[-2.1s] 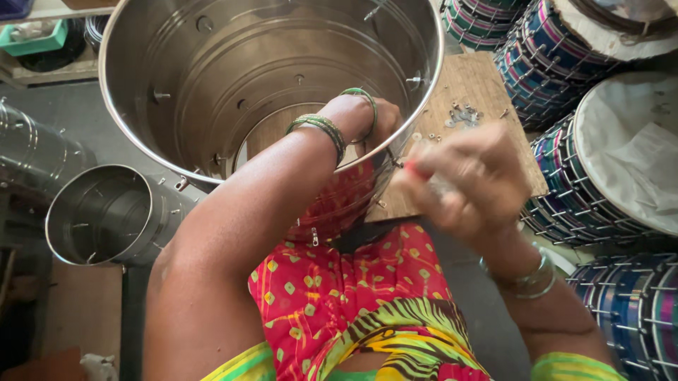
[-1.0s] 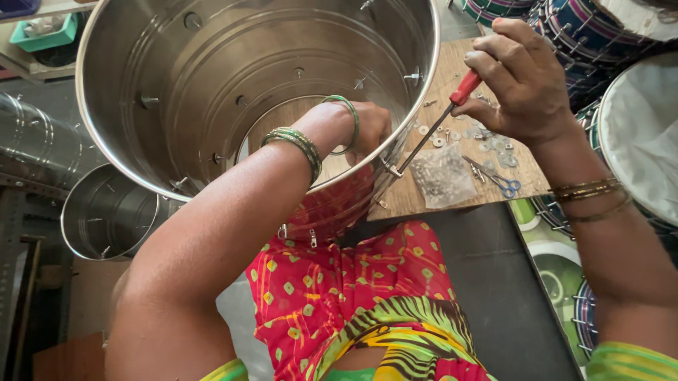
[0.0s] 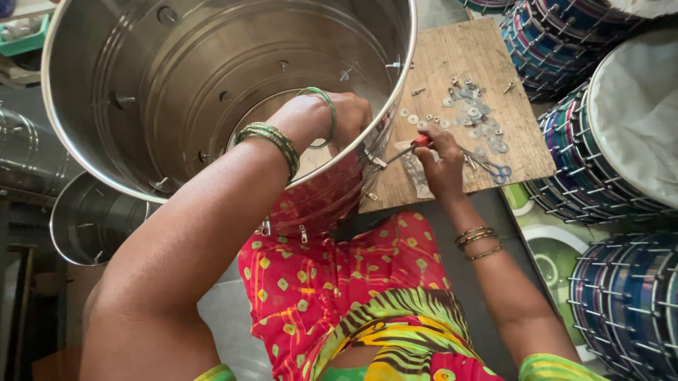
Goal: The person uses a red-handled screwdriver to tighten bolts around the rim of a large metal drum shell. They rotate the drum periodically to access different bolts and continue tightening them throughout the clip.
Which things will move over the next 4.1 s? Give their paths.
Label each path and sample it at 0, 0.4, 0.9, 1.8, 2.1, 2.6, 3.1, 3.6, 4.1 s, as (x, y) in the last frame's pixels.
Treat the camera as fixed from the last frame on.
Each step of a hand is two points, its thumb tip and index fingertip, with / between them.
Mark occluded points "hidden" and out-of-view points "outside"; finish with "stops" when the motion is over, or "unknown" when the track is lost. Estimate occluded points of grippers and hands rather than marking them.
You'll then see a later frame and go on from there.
large steel drum shell: (238, 101) (232, 102) (230, 101) (233, 92) (225, 80) (228, 88) (244, 90) (246, 92) (260, 95)
red-handled screwdriver: (413, 146) (394, 168) (376, 196) (404, 223) (412, 200) (414, 203) (489, 170) (475, 204) (442, 189)
left hand: (350, 156)/(355, 147) (352, 157)/(361, 151) (347, 166)/(349, 152) (389, 72)/(372, 91) (398, 61)/(375, 36) (335, 154)/(307, 151) (307, 137)/(294, 157) (355, 175)/(362, 168) (362, 167)/(362, 168)
right hand: (418, 147)/(422, 131) (398, 172)/(394, 165) (383, 202)/(370, 202) (393, 242)/(402, 233) (398, 226)/(396, 226) (400, 223)/(397, 221) (483, 192)/(492, 173) (523, 223)/(522, 195) (493, 202)/(463, 175)

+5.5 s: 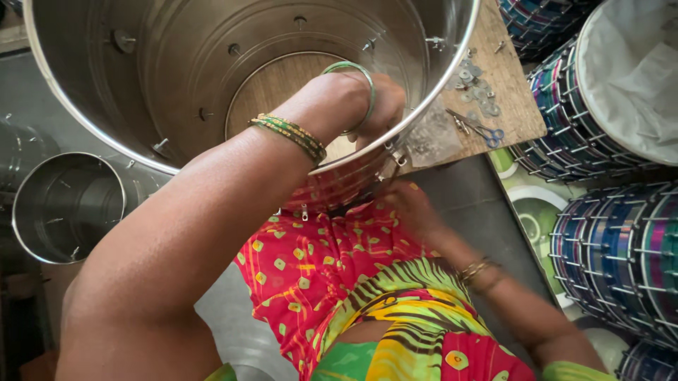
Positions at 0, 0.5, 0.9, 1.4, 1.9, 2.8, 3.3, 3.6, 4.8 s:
large steel drum shell: (257, 69) (280, 63) (270, 55) (254, 36) (261, 54) (265, 67) (263, 63) (262, 62) (250, 44)
red-handled screwdriver: (388, 188) (376, 210) (376, 220) (388, 218) (470, 141) (387, 193) (364, 207) (361, 222) (384, 229)
left hand: (364, 150)/(371, 142) (377, 130)/(389, 127) (379, 124)/(388, 121) (387, 123)/(391, 121) (387, 127)/(387, 126) (367, 131)/(371, 133) (380, 131)/(382, 127) (381, 141)/(380, 131) (392, 135)/(390, 130)
right hand: (388, 198)/(386, 194) (357, 238)/(357, 230) (344, 270)/(368, 223) (338, 290)/(344, 262) (526, 134)/(534, 137) (421, 156)/(410, 162) (344, 227)/(336, 234) (324, 259)/(319, 265) (334, 307)/(342, 265)

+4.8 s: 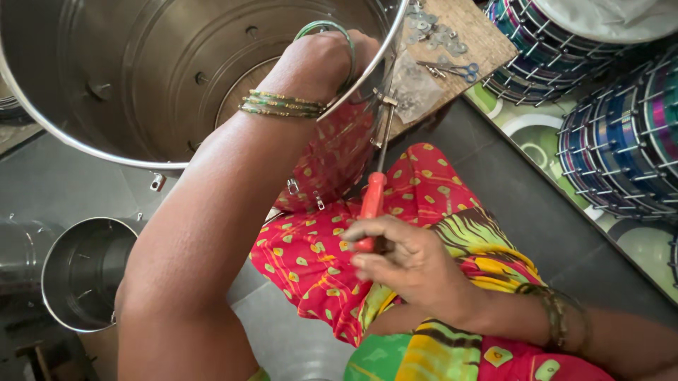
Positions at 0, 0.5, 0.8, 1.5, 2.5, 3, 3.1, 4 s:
large steel drum shell: (207, 69) (219, 74) (222, 75) (225, 74) (244, 81) (232, 74) (232, 76) (240, 69)
red-handled screwdriver: (378, 175) (371, 141) (398, 69) (424, 49) (492, 130) (407, 140) (415, 142) (475, 116)
left hand: (360, 97)/(358, 95) (366, 98)/(364, 93) (370, 99)/(367, 91) (376, 97)/(372, 87) (255, 236)/(235, 222) (380, 103)/(361, 66) (387, 50)/(361, 32) (283, 35)/(265, 46)
right hand: (359, 261)/(353, 221) (342, 187)/(341, 164) (378, 91)/(393, 46) (471, 12)/outside (476, 103)/(469, 91) (405, 147)/(400, 127) (415, 151)/(410, 133) (468, 94)/(465, 91)

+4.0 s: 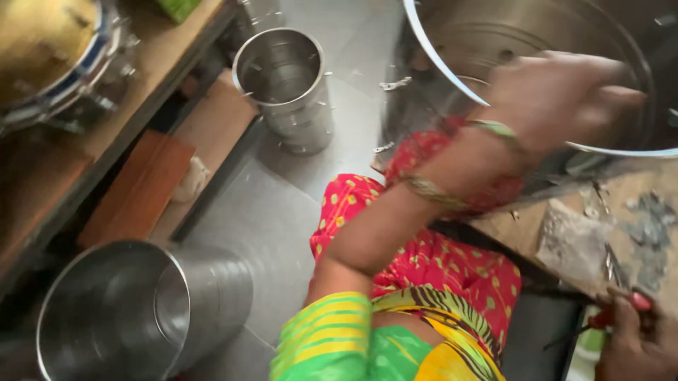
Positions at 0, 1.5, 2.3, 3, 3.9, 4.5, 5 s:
large steel drum shell: (540, 79) (466, 61) (471, 63) (467, 60) (472, 57) (476, 61) (478, 63)
red-handled screwdriver: (599, 321) outside outside (521, 233) (499, 242) outside outside
left hand: (628, 101)/(600, 91) (562, 177)/(546, 177) (553, 166)/(546, 172) (553, 169)/(553, 175) (573, 179)/(556, 175) (591, 182)/(569, 177) (575, 179)/(554, 176)
right hand: (621, 305)/(622, 301) outside outside (531, 240)/(525, 232) (429, 269)/(447, 263) outside outside

